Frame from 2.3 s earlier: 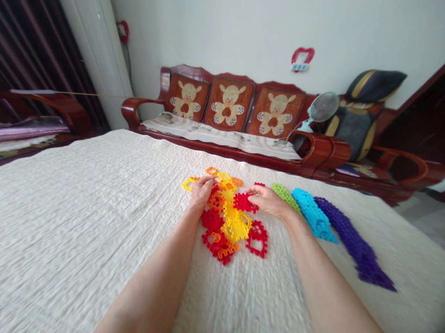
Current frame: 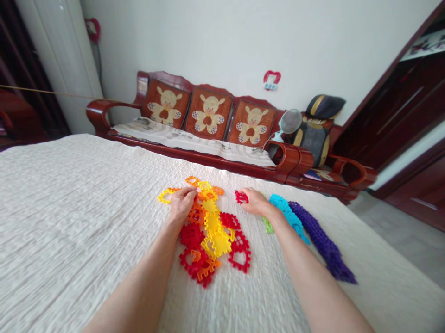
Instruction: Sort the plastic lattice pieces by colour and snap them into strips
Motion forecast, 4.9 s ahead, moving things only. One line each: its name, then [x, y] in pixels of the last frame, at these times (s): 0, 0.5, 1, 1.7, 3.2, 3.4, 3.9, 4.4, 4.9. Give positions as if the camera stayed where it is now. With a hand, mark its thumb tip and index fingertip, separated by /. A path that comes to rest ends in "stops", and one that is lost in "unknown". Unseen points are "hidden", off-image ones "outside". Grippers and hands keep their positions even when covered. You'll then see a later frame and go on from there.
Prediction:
red open square frame: [241, 197] [238, 210] [238, 210] [238, 210] [240, 209] [245, 194] stops
right hand: [243, 204]/[238, 195] [243, 200]/[238, 198] [245, 193]/[241, 193] [247, 202]/[244, 199] [247, 216]/[240, 200] [252, 202]/[245, 188] [251, 199]/[243, 189] [246, 216]/[238, 204] [237, 223]/[234, 215]

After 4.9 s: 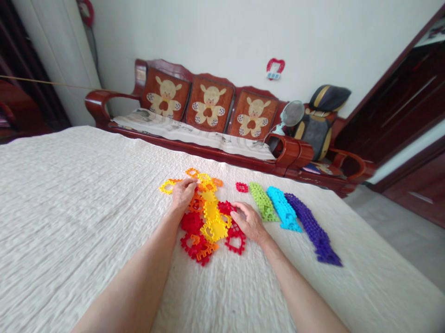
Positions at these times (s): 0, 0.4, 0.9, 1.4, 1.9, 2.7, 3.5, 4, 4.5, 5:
red square with round hole: [229, 209] [242, 204] [243, 206] [240, 208] [242, 206] [242, 187] [243, 187] [243, 187] [243, 187] hidden
solid red square piece: [222, 207] [222, 207] [222, 207] [222, 207] [222, 207] [222, 207] [227, 204] [234, 205] [236, 207] [242, 186]
right hand: [235, 212]/[232, 205] [244, 205]/[242, 196] [245, 210]/[244, 197] [247, 218]/[236, 201] [244, 212]/[237, 200] [245, 192]/[241, 180] [234, 207]/[228, 202] [236, 210]/[235, 195] [238, 212]/[233, 202] [245, 188]/[241, 180]

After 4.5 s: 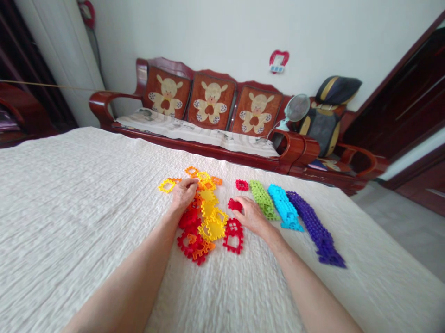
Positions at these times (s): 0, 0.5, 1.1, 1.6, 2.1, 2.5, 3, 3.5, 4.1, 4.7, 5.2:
solid red square piece: [235, 205] [241, 184] [241, 186] [241, 184] [242, 184] [242, 184] [242, 184] [242, 184] [242, 184] [242, 184] hidden
red four-pane window square: [234, 228] [234, 228] [234, 228] [234, 228] [234, 228] [235, 228] [240, 225] [247, 202] [243, 212] [246, 192] [242, 189]
red square with heart cutout: [233, 241] [233, 241] [233, 241] [233, 241] [233, 241] [235, 243] [242, 241] [243, 230] [245, 218] stops
right hand: [236, 210]/[232, 201] [244, 186]/[241, 178] [245, 190]/[240, 181] [244, 188]/[241, 179] [236, 220]/[230, 207] [235, 240]/[232, 226] [244, 236]/[237, 222] [249, 207]/[246, 194] [240, 217]/[240, 203] [247, 200]/[244, 183] [249, 196]/[242, 181]

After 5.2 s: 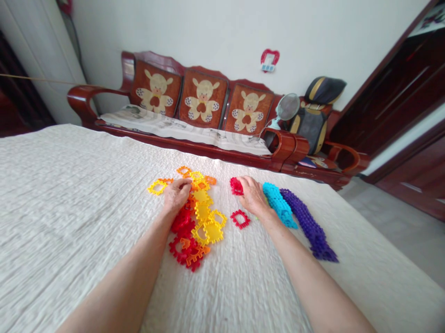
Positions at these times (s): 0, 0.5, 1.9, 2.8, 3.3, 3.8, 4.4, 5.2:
red square with heart cutout: [241, 219] [241, 218] [238, 189] stops
red lattice triangle: hidden hidden hidden [186, 194] [191, 191] [190, 190] [192, 207] [192, 207]
left hand: [188, 185]/[192, 182] [189, 185]/[192, 183] [189, 185]/[192, 183] [180, 183]/[186, 178] [194, 194]/[199, 189] [193, 178]/[198, 184] [178, 203]/[177, 203] [176, 189]/[175, 188]
right hand: [244, 195]/[237, 180] [239, 225]/[233, 209] [242, 195]/[237, 181] [224, 203]/[219, 199] [224, 203]/[219, 203] stops

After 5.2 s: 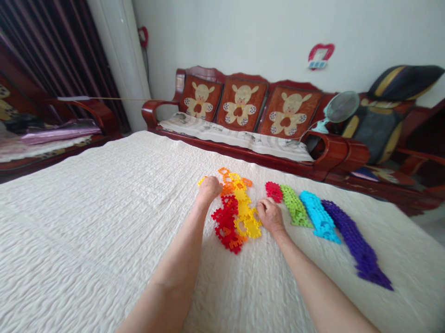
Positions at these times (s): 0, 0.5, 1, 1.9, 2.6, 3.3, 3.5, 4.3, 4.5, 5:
red lattice triangle: [231, 203] [231, 203] [231, 203] [246, 212] stops
red four-pane window square: hidden hidden hidden hidden hidden [226, 199] [226, 200] [221, 215] stops
left hand: [219, 186]/[217, 186] [223, 198]/[223, 194] unknown

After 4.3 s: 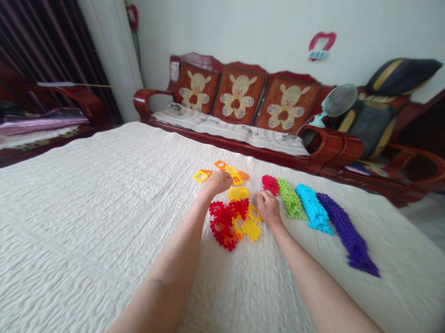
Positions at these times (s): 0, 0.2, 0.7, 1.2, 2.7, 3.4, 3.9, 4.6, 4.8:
red lattice triangle: [242, 206] [242, 206] [242, 206] [242, 206] [251, 198] [262, 191] [261, 198] [261, 205] [261, 205]
left hand: [229, 183]/[229, 187] [234, 182]/[233, 178] [236, 190]/[236, 185] [234, 187]/[235, 185] [235, 187]/[235, 184] [235, 187]/[235, 186] [235, 187]/[235, 186] [227, 182]/[233, 181] [225, 180]/[231, 178]
right hand: [259, 195]/[254, 198] [260, 195]/[254, 197] [261, 195]/[256, 195] [249, 202]/[246, 200] [259, 194]/[257, 190] [269, 192]/[267, 190] [269, 206]/[264, 205] [231, 213]/[224, 201] [224, 218]/[216, 210]

